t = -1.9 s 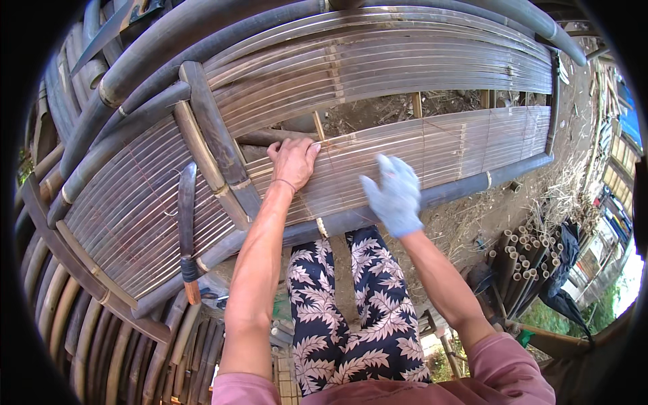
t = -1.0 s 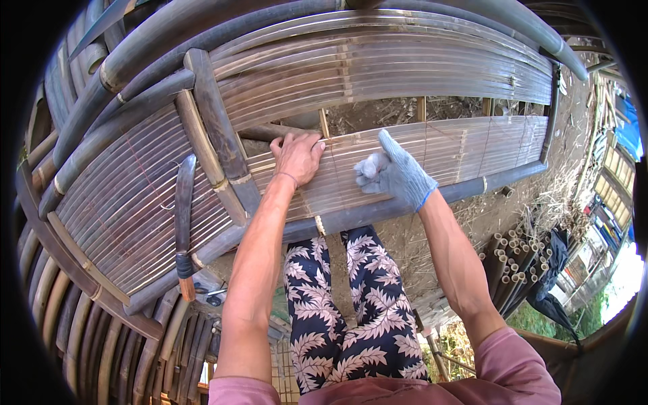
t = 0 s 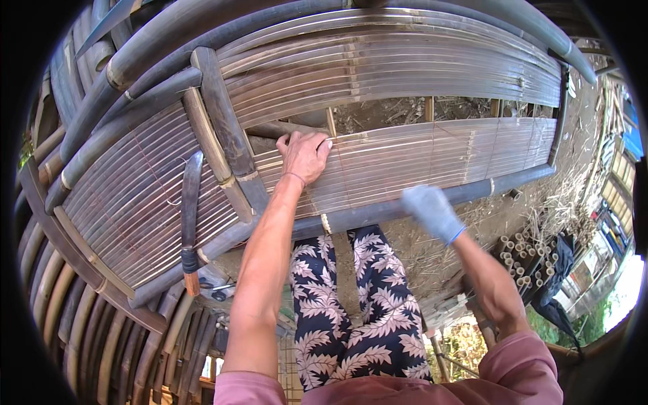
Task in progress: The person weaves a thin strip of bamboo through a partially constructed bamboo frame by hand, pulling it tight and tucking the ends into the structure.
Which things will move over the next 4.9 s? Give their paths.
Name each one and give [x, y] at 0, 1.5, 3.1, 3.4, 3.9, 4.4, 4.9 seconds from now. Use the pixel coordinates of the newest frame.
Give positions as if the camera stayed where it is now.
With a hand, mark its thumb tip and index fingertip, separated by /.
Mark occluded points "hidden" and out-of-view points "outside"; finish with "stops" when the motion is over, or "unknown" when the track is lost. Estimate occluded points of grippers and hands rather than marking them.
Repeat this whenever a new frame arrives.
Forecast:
thin reddish binding strip: [367, 170] hidden [302, 132] [321, 130] [308, 118] [323, 138] [356, 156]
long thin bamboo slat: hidden [450, 119] [402, 119] [408, 118] stops
left hand: [329, 145]/[325, 142] [317, 131]/[303, 137] [291, 130]/[291, 124] [322, 122]/[324, 110] [311, 128]/[310, 128] [317, 119]/[312, 112] [321, 138]/[315, 139]
right hand: [387, 207]/[391, 209] [459, 107]/[459, 116] [452, 120]/[452, 122] [343, 123]/[342, 123] [345, 138]/[350, 113] [447, 274]/[448, 275] [405, 188]/[417, 176]

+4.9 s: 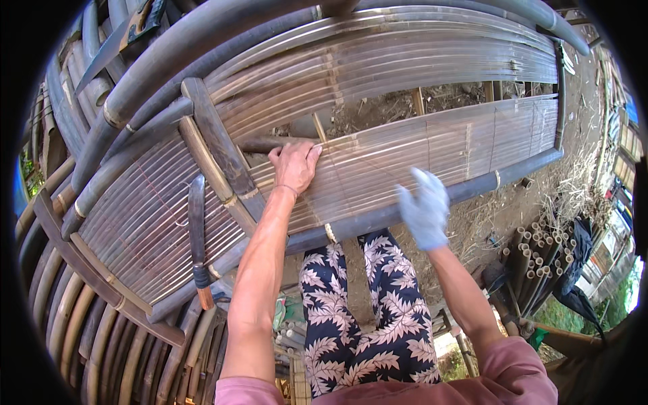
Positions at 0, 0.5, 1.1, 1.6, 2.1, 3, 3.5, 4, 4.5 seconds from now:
thin reddish binding strip: [354, 164] [335, 142] [367, 147] [365, 170] hidden hidden hidden hidden hidden
thin reddish binding strip: hidden hidden hidden hidden [442, 130] [480, 132] [452, 147] [405, 118] [432, 139]
left hand: [318, 150]/[313, 151] [326, 148]/[323, 142] [322, 148]/[321, 146] [322, 148]/[319, 146] [403, 155]/[407, 131] [431, 132]/[433, 130] [431, 141]/[434, 128] [393, 113]/[388, 104] [427, 138]/[421, 138]
right hand: [407, 191]/[418, 178] [345, 149]/[349, 149] [411, 153]/[415, 163] [419, 208]/[423, 207] [464, 139]/[465, 137] [517, 147]/[517, 137] [479, 160]/[472, 151] [419, 107]/[418, 111] [473, 184]/[469, 181]

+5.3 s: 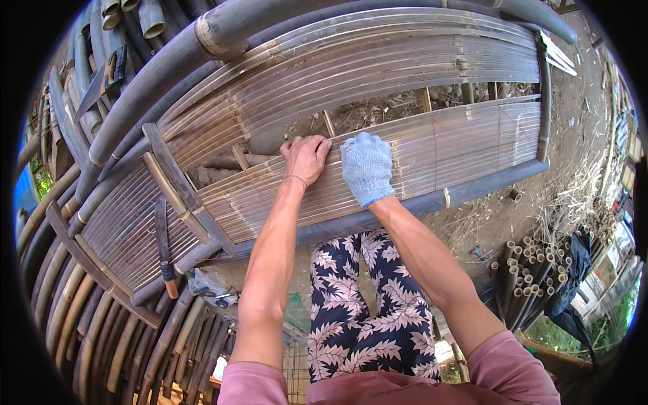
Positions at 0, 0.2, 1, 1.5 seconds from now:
thin reddish binding strip: [339, 144] [338, 162] [367, 164] [372, 174]
right hand: [347, 153]/[353, 151] [357, 179]/[360, 177] [406, 196]/[408, 200] [510, 232]/[510, 233]

